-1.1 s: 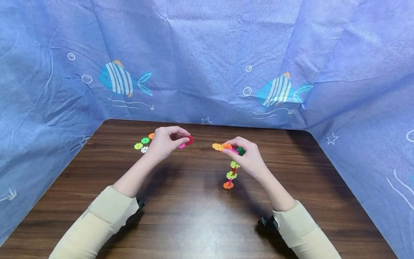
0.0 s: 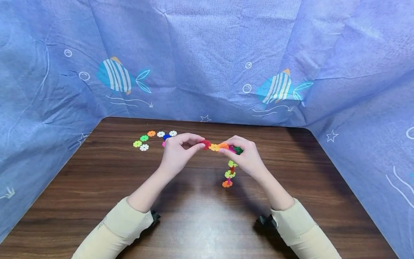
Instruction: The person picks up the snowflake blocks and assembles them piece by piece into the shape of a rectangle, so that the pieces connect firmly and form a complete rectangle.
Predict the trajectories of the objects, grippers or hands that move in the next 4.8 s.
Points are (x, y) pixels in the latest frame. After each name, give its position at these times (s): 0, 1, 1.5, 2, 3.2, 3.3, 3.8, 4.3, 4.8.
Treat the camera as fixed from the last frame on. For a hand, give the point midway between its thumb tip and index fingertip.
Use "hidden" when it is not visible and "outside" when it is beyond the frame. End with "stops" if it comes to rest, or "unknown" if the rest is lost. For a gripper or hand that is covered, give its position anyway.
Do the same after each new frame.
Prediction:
multicolored snowflake block chain: (233, 163) (231, 164) (232, 160) (231, 162) (230, 176) (230, 177) (230, 179) stops
red snowflake block: (206, 145) (208, 146) (213, 137) (223, 138) (231, 152) (232, 152) (233, 153) (236, 154) (237, 155)
left hand: (204, 143) (206, 144) (198, 137) (174, 133) (143, 141) (143, 142) (141, 149) (144, 148) (144, 151)
right hand: (220, 150) (220, 151) (226, 146) (232, 149) (237, 159) (237, 157) (237, 159) stops

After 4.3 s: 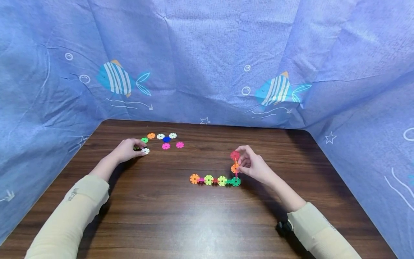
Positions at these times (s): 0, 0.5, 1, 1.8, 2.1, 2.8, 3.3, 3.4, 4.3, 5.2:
multicolored snowflake block chain: (230, 181) (229, 182) (229, 184) (224, 175) (222, 174) stops
white snowflake block: (145, 151) (145, 152) (143, 149) (162, 140) (173, 141) (205, 150) (217, 156) (218, 157) (220, 160) (222, 161)
left hand: (144, 150) (144, 153) (143, 149) (161, 138) (172, 137) (204, 148) (216, 154) (218, 154) (221, 156) (221, 159)
right hand: (238, 161) (239, 160) (239, 159) (237, 154) (236, 154) (235, 155) (231, 158) (231, 159) (231, 161) (228, 162)

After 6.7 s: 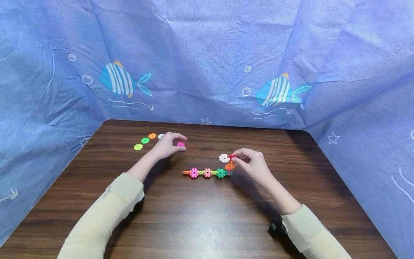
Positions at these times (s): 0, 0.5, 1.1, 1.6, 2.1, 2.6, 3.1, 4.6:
pink snowflake block: (181, 145) (180, 146) (178, 149) (178, 148) (184, 143) (195, 146) (207, 153) (218, 157)
left hand: (185, 145) (181, 146) (179, 150) (180, 149) (183, 141) (196, 145) (207, 153) (219, 159)

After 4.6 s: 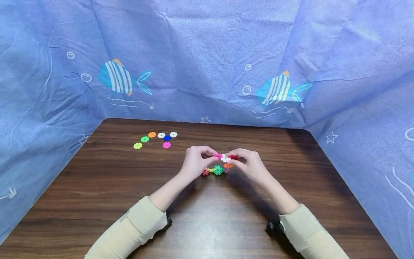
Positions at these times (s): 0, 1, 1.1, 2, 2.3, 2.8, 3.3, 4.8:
pink snowflake block: (166, 145) (166, 145) (166, 145) (166, 145) (166, 145) (165, 148) (164, 149) (185, 153)
left hand: (219, 157) (215, 158) (212, 157) (172, 143) (167, 143) (166, 147) (166, 150) (188, 150)

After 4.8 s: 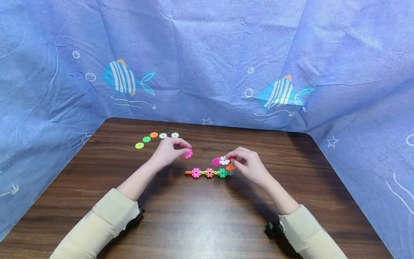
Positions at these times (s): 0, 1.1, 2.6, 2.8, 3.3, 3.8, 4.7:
red snowflake block: (232, 158) (233, 158) (235, 163) (234, 163) (234, 165) (235, 163) (241, 161)
pink snowflake block: (188, 153) (209, 157) (212, 158) (212, 159) (212, 160) (213, 159) (217, 158)
left hand: (190, 151) (208, 155) (211, 156) (211, 156) (212, 157) (211, 156) (176, 144)
right hand: (229, 160) (231, 161) (223, 163) (223, 164) (222, 165) (222, 164) (228, 163)

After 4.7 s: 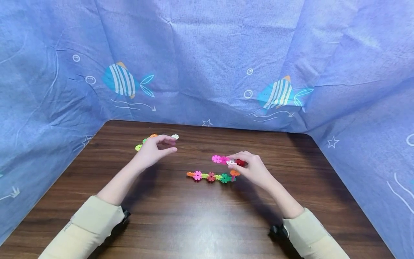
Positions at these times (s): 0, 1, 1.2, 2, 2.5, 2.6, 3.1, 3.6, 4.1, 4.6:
yellow-green snowflake block: (138, 147) (138, 147) (140, 147) (141, 150) (142, 150) (143, 150) (150, 144) (161, 144) (178, 147) (192, 149)
left hand: (175, 146) (144, 145) (142, 147) (140, 149) (143, 151) (144, 150) (151, 143) (163, 140) (179, 144) (191, 147)

